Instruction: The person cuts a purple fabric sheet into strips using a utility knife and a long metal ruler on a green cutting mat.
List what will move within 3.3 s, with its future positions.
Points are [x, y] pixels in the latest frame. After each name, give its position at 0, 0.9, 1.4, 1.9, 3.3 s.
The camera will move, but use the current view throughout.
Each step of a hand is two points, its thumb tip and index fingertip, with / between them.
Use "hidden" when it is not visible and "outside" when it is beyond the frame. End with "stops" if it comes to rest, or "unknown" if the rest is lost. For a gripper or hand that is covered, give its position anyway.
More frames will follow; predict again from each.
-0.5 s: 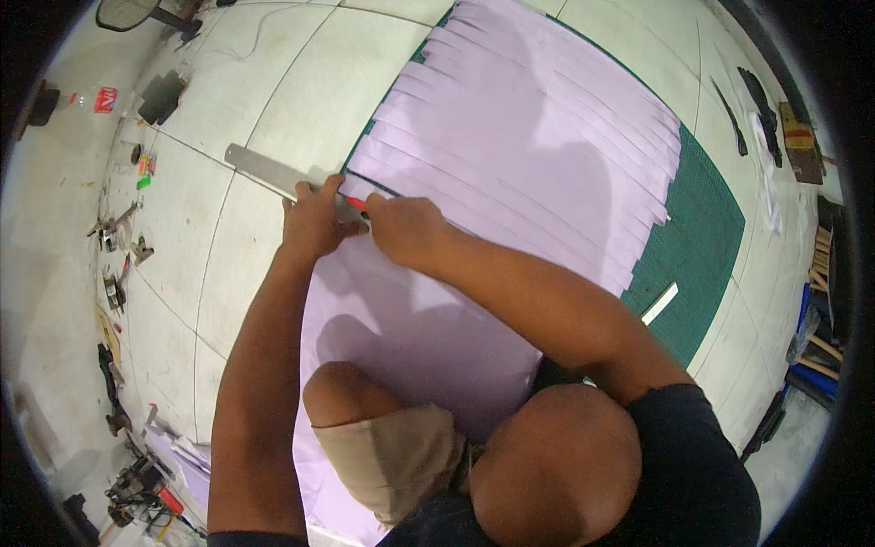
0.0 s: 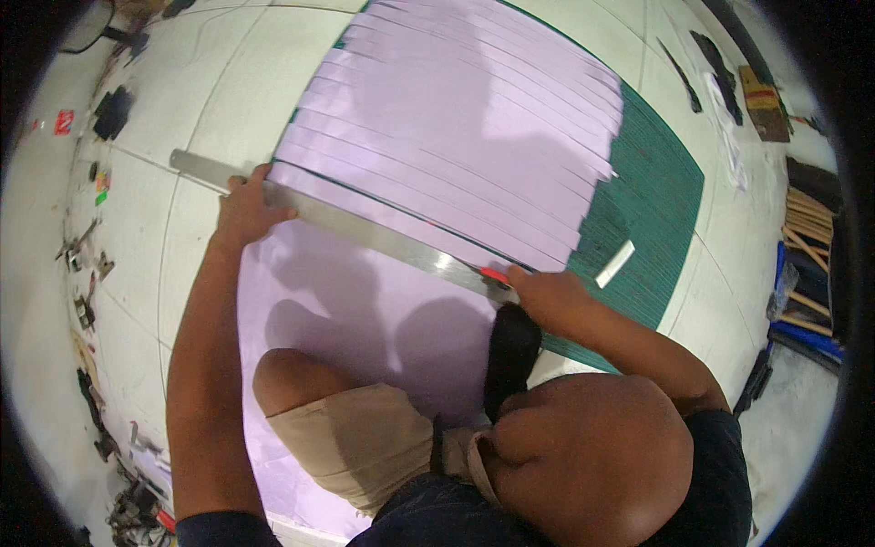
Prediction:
red utility knife: [494, 275] [568, 284] [565, 283] [545, 271] [575, 307]
long metal ruler: [390, 243] [409, 254] [426, 259] [408, 254] [391, 244]
purple fabric strip: [396, 224] [408, 233] [420, 237] [410, 234] [401, 219]
left hand: [288, 214]/[263, 166] [273, 167]/[267, 171] [268, 164]/[260, 166] [268, 164]/[262, 166] [246, 167]/[202, 187]
right hand: [521, 294]/[518, 280] [561, 306]/[570, 301] [541, 296]/[560, 299] [527, 287]/[543, 289] [557, 331]/[574, 311]

